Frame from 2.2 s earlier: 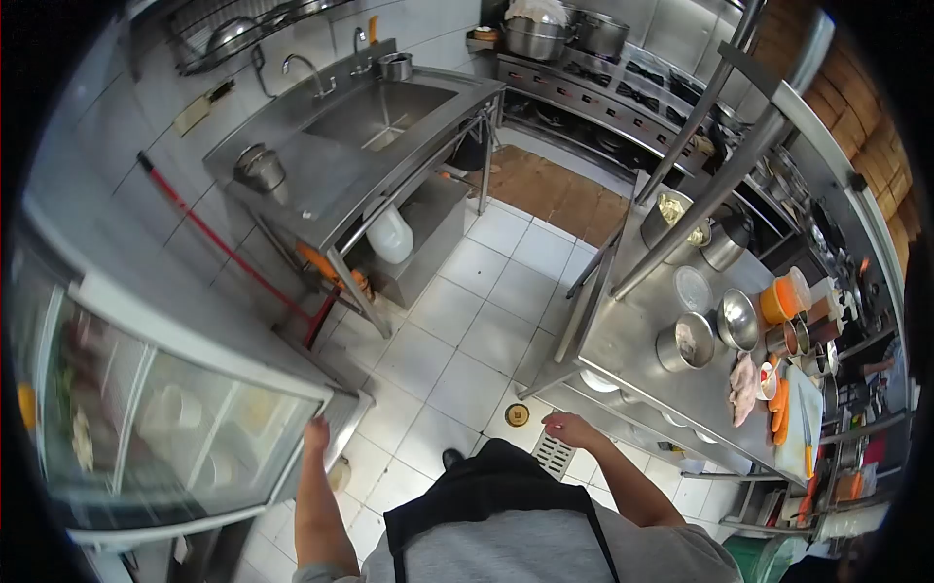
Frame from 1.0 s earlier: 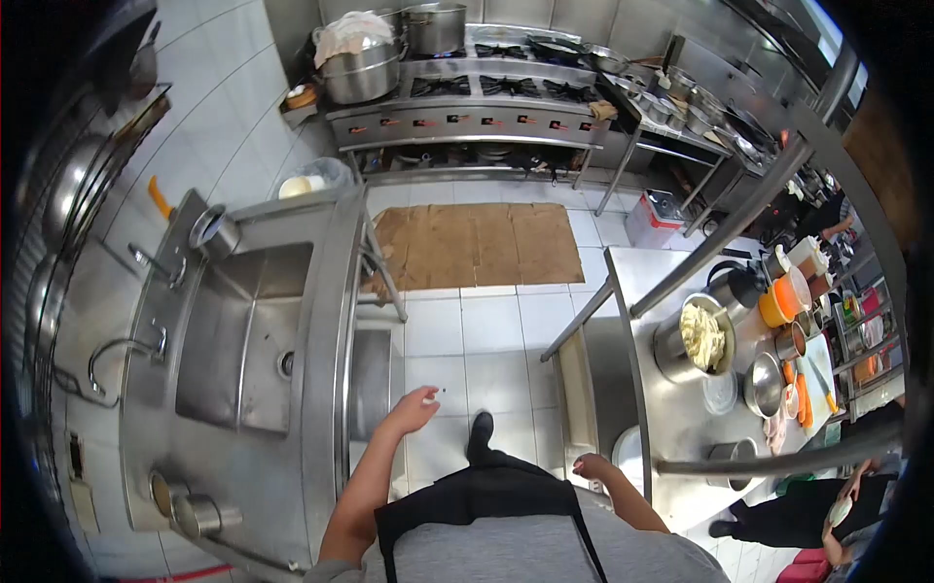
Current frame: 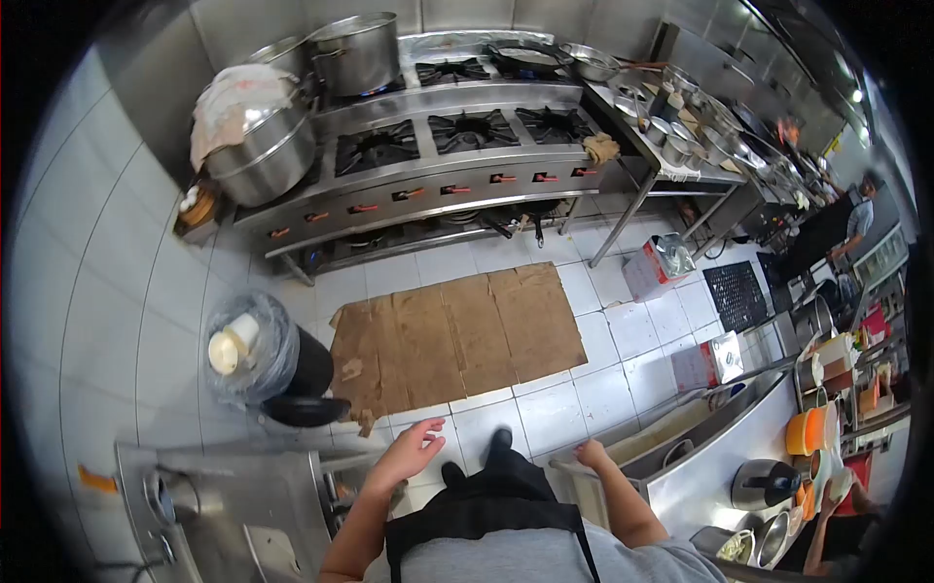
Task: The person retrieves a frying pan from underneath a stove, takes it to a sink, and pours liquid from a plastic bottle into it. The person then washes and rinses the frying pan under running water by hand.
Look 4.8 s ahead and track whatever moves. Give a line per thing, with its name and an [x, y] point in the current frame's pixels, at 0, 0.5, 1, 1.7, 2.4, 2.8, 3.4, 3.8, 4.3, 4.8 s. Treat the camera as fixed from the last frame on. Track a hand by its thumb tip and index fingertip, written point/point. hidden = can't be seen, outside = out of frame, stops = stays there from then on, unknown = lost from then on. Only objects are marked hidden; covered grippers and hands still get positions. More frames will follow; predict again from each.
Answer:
shiny steel frying pan with black handle: hidden hidden hidden hidden [453, 220] [454, 221] [454, 224] [454, 226] [454, 224] [483, 220]
stained steel frying pan with metal-tipped handle: hidden hidden hidden hidden [451, 215] [453, 217] [454, 228] [449, 246] [435, 270] [444, 246]
left hand: [443, 442]/[441, 424] [406, 379]/[397, 385] [402, 379]/[397, 385] [392, 352]/[388, 348] [440, 245]/[432, 249] [451, 248]/[449, 252] [456, 289]/[451, 290] [451, 315]/[445, 315] [439, 341]/[434, 341] [447, 321]/[441, 322]
right hand: [571, 454]/[573, 453] [528, 330]/[529, 335] [503, 229]/[514, 222] [455, 237]/[457, 231] [463, 284]/[468, 282] [463, 260]/[472, 247] [472, 275]/[478, 269] [477, 278]/[478, 275] [457, 248]/[460, 250] [507, 266]/[513, 265]

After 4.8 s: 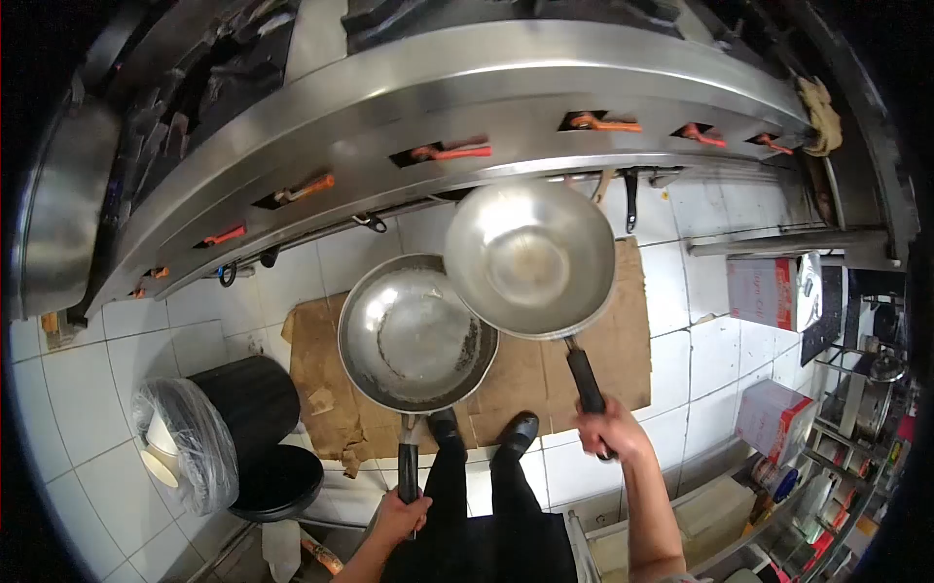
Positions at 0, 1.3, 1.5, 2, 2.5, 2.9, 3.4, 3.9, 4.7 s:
shiny steel frying pan with black handle: [530, 259] [558, 372] [539, 381] outside hidden outside outside outside outside
stained steel frying pan with metal-tipped handle: [417, 334] [433, 198] hidden hidden hidden hidden hidden hidden hidden
left hand: [430, 499]/[420, 498] [413, 289]/[413, 270] [390, 422]/[387, 404] outside unknown
right hand: [575, 423]/[590, 416] [576, 531]/[589, 524] [566, 553]/[583, 548] outside unknown

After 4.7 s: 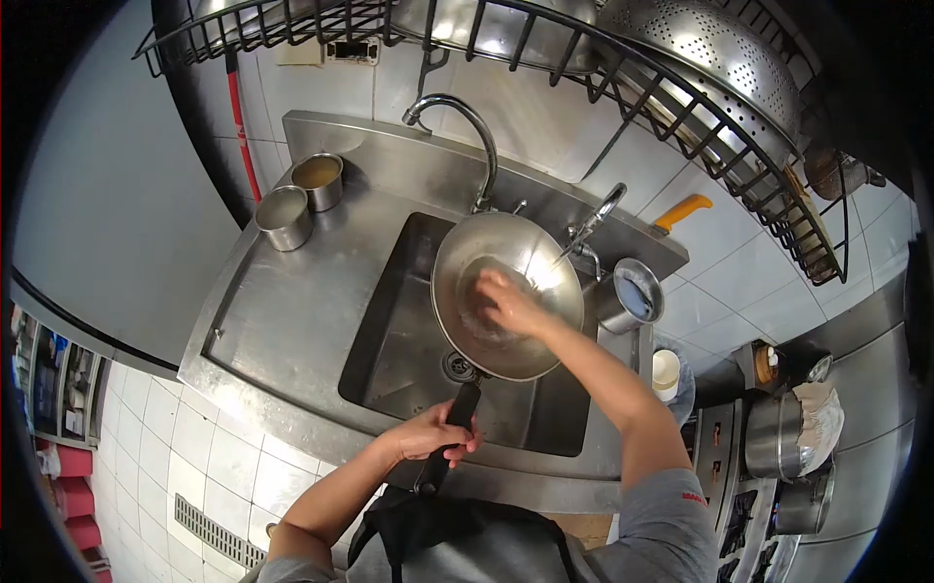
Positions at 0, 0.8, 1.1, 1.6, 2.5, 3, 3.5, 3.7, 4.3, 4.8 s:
shiny steel frying pan with black handle: [506, 296] [476, 337] [494, 348] [465, 342] stops
left hand: [469, 442]/[475, 425] [470, 386]/[469, 388] [506, 379]/[502, 384] [524, 370]/[523, 386] [458, 317]/[470, 295] [331, 454]/[330, 432] [284, 554]/[277, 539] [292, 494]/[280, 477] [611, 480]/[604, 459] [607, 471]/[598, 456]
right hand: [488, 313]/[480, 289] [539, 331]/[542, 322] [526, 273]/[516, 272] [537, 376]/[521, 382] [527, 251]/[523, 263] [587, 391]/[591, 368] [632, 580]/[638, 576] outside/[625, 582] [633, 547]/[636, 540] [584, 456]/[581, 455]

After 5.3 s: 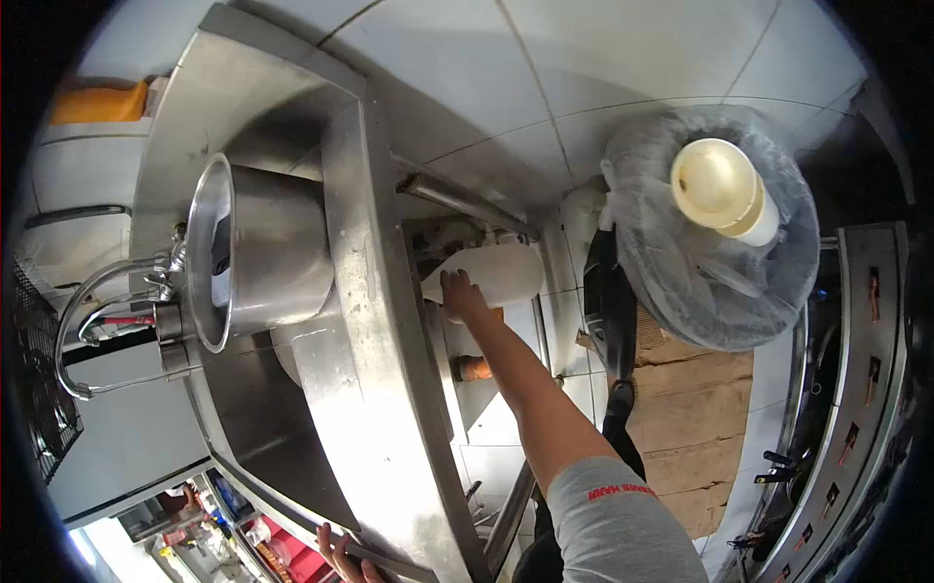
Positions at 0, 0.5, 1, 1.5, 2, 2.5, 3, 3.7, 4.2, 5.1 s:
large translucent plastic jug: [492, 275] [528, 313] [655, 252] outside [194, 545] [199, 480] [207, 458] [201, 406] [235, 447] [237, 465]
red jug cap: hidden [539, 279] hidden hidden [114, 484] [177, 462] [180, 467] [183, 473] [231, 518] [246, 527]
left hand: [364, 562]/[344, 534] [361, 562]/[344, 540] [353, 574]/[329, 561] unknown
right hand: [449, 295]/[447, 281] [561, 303]/[555, 284] unknown

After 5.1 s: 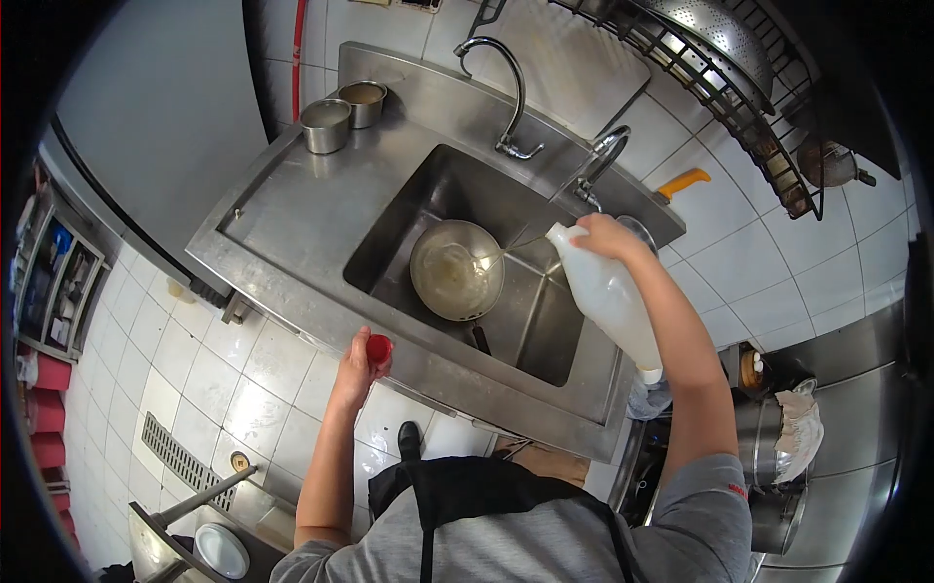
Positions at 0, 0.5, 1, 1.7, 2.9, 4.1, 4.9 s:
shiny steel frying pan with black handle: [457, 270] [457, 270] [457, 270] [457, 270] [457, 270] [450, 244] [479, 285]
large translucent plastic jug: [606, 299] [634, 324] [720, 397] [606, 385] hidden hidden hidden
red jug cap: [378, 348] [523, 253] [720, 329] [602, 365] hidden hidden hidden
left hand: [361, 325]/[388, 347] [519, 259]/[525, 250] [722, 337]/[718, 324] [598, 416]/[592, 396] [583, 415]/[585, 397] [446, 291]/[439, 293] [395, 309]/[390, 296]
right hand: [574, 245]/[579, 229] [625, 274]/[623, 265] [722, 356]/[722, 353] [606, 381]/[605, 377] [661, 305]/[663, 301] [448, 271]/[440, 281] [463, 297]/[463, 290]

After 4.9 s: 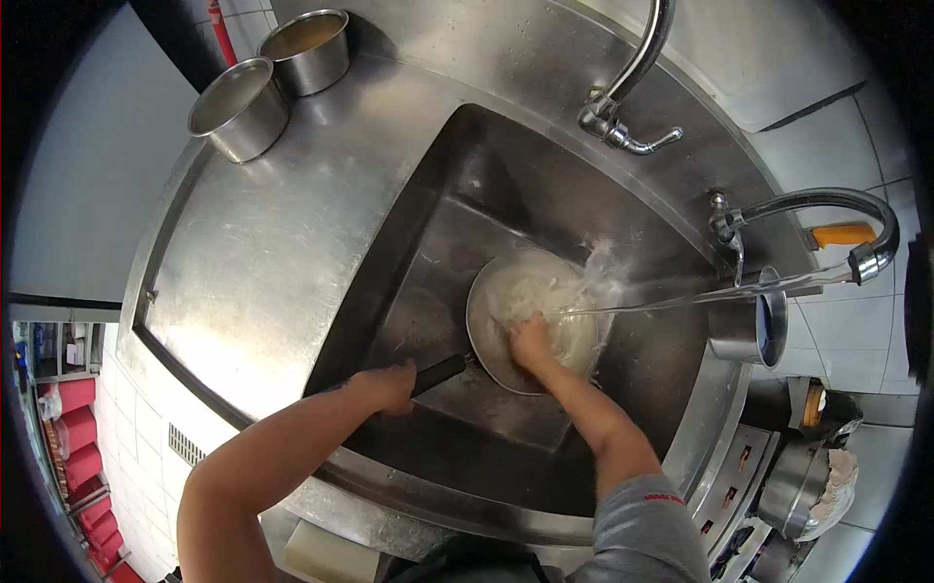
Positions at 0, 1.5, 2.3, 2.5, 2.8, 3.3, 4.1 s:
shiny steel frying pan with black handle: [534, 321] [534, 371] [534, 345] stops
left hand: [404, 410]/[398, 377] [399, 412]/[399, 376] [404, 408]/[398, 369] [403, 404]/[397, 367] [403, 401]/[399, 364] [401, 401]/[400, 362] [404, 392]/[402, 352]
right hand: [511, 334]/[510, 321] [535, 397]/[539, 386] [502, 350]/[501, 335] [502, 349]/[506, 335] [527, 342]/[529, 334] [526, 334]/[524, 332] [537, 354]/[543, 338]

